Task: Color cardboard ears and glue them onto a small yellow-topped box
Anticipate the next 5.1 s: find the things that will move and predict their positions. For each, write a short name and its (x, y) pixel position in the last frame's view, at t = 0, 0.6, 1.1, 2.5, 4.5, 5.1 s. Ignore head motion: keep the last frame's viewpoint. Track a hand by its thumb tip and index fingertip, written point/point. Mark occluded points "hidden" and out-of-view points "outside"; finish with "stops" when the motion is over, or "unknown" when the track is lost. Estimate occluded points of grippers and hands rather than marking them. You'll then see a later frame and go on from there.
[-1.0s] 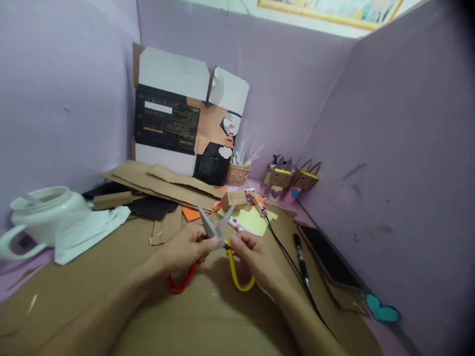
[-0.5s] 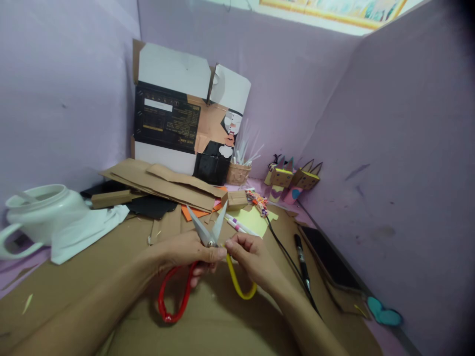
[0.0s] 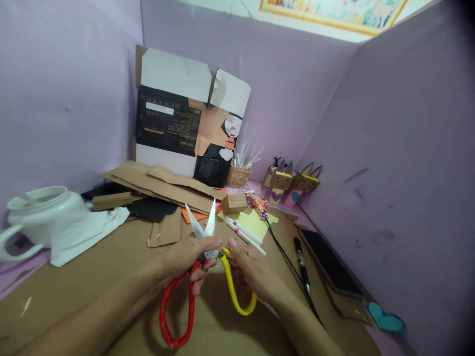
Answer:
scissors with red and yellow handles: (209, 251) (206, 243) (217, 250) (209, 259) (211, 237) (210, 240)
left hand: (225, 238)/(208, 266) (219, 227)/(209, 256) (235, 245)/(228, 263) (218, 258)/(202, 274) (225, 238)/(210, 256) (224, 229)/(212, 256)
right hand: (228, 238)/(239, 265) (236, 234)/(242, 262) (233, 260)/(222, 250) (225, 262)/(220, 275) (231, 225)/(225, 248) (232, 228)/(224, 254)

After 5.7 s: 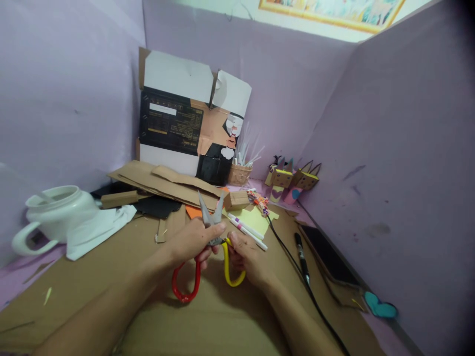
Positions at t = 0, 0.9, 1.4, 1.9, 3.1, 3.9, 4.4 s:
scissors with red and yellow handles: (212, 234) (203, 229) (233, 220) (233, 225) (218, 234) (223, 216) (216, 207)
left hand: (228, 224)/(216, 249) (217, 210)/(211, 241) (213, 219)/(218, 223) (213, 222)/(218, 228) (221, 221)/(218, 247) (227, 238)/(230, 244) (217, 225)/(215, 238)
right hand: (231, 232)/(234, 252) (233, 232)/(233, 252) (258, 235)/(251, 254) (261, 239)/(251, 257) (235, 238)/(234, 258) (235, 222)/(229, 240) (231, 228)/(222, 253)

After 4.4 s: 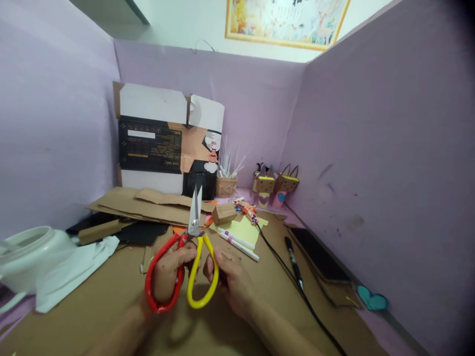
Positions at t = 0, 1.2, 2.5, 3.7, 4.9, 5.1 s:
scissors with red and yellow handles: (194, 228) (192, 263) (187, 260) stops
pink cardboard ear piece: hidden (233, 238) (212, 256) (211, 258) (219, 256) (218, 255)
left hand: (198, 247)/(198, 261) (188, 270)/(195, 257) (211, 252)/(207, 256) (214, 246)/(212, 260) (220, 260)/(216, 263) (218, 261)/(215, 262)
right hand: (214, 246)/(208, 274) (231, 241)/(235, 236) (216, 258)/(220, 272) (212, 263)/(215, 268) (220, 256)/(220, 249) (220, 251)/(218, 252)

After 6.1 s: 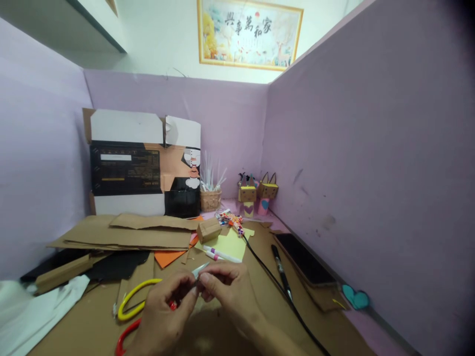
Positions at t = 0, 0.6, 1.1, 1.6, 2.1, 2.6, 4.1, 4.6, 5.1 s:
scissors with red and yellow handles: (168, 290) (168, 290) (168, 290) (168, 290) (168, 290) (169, 294) (173, 267) (187, 274) (189, 280)
pink cardboard ear piece: (199, 283) (198, 282) (200, 278) (193, 282) (194, 291) (211, 263) (224, 252) (219, 265) (212, 269)
left hand: (199, 288)/(200, 293) (200, 290)/(202, 291) (202, 286)/(202, 285) (180, 287)/(187, 291) (185, 299)/(185, 308) (169, 297)/(176, 280) (171, 272)/(180, 253) (173, 295)/(190, 266) (175, 296)/(194, 273)
right hand: (199, 276)/(195, 281) (198, 275)/(195, 279) (206, 266)/(203, 272) (200, 277)/(204, 267) (190, 301)/(190, 294) (208, 264)/(214, 266) (218, 254)/(220, 254) (215, 261)/(215, 262) (207, 271)/(209, 267)

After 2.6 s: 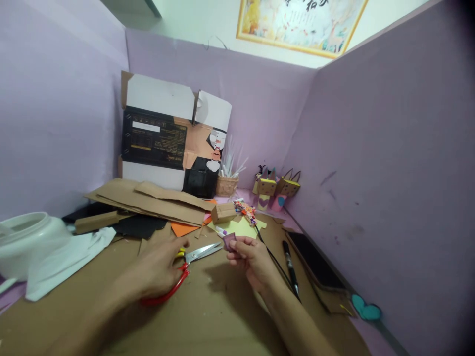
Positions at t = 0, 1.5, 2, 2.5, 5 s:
scissors with red and yellow handles: (186, 259) (195, 237) (203, 246) (206, 252) hidden
pink cardboard ear piece: (229, 241) (244, 235) (238, 246) (231, 247) (233, 248)
left hand: (185, 261)/(191, 249) (194, 241)/(201, 226) (189, 261)/(206, 240) (192, 262)/(210, 247) unknown
right hand: (228, 242)/(231, 245) (239, 235)/(239, 236) (235, 241)/(234, 242) (227, 247)/(228, 245) (230, 250)/(229, 249)

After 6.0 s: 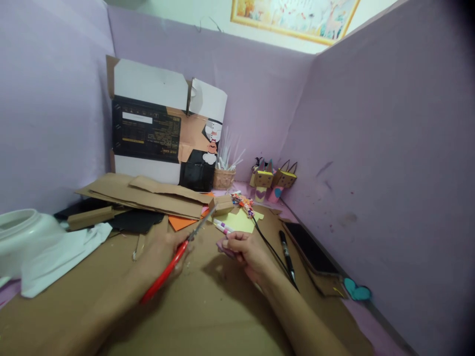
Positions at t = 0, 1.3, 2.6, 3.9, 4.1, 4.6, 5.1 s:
scissors with red and yellow handles: (190, 237) hidden hidden (197, 218) (189, 217) (187, 222) (184, 226)
pink cardboard ear piece: (225, 248) (204, 263) stops
small cardboard box: (223, 204) (215, 208) (217, 215) (211, 244) (210, 249) (207, 240) (237, 220)
right hand: (223, 244)/(227, 245) (226, 214)/(212, 195) (233, 295)/(231, 274) (201, 264)/(225, 206) (203, 277)/(219, 208) (214, 249)/(212, 217) (244, 230)/(237, 205)

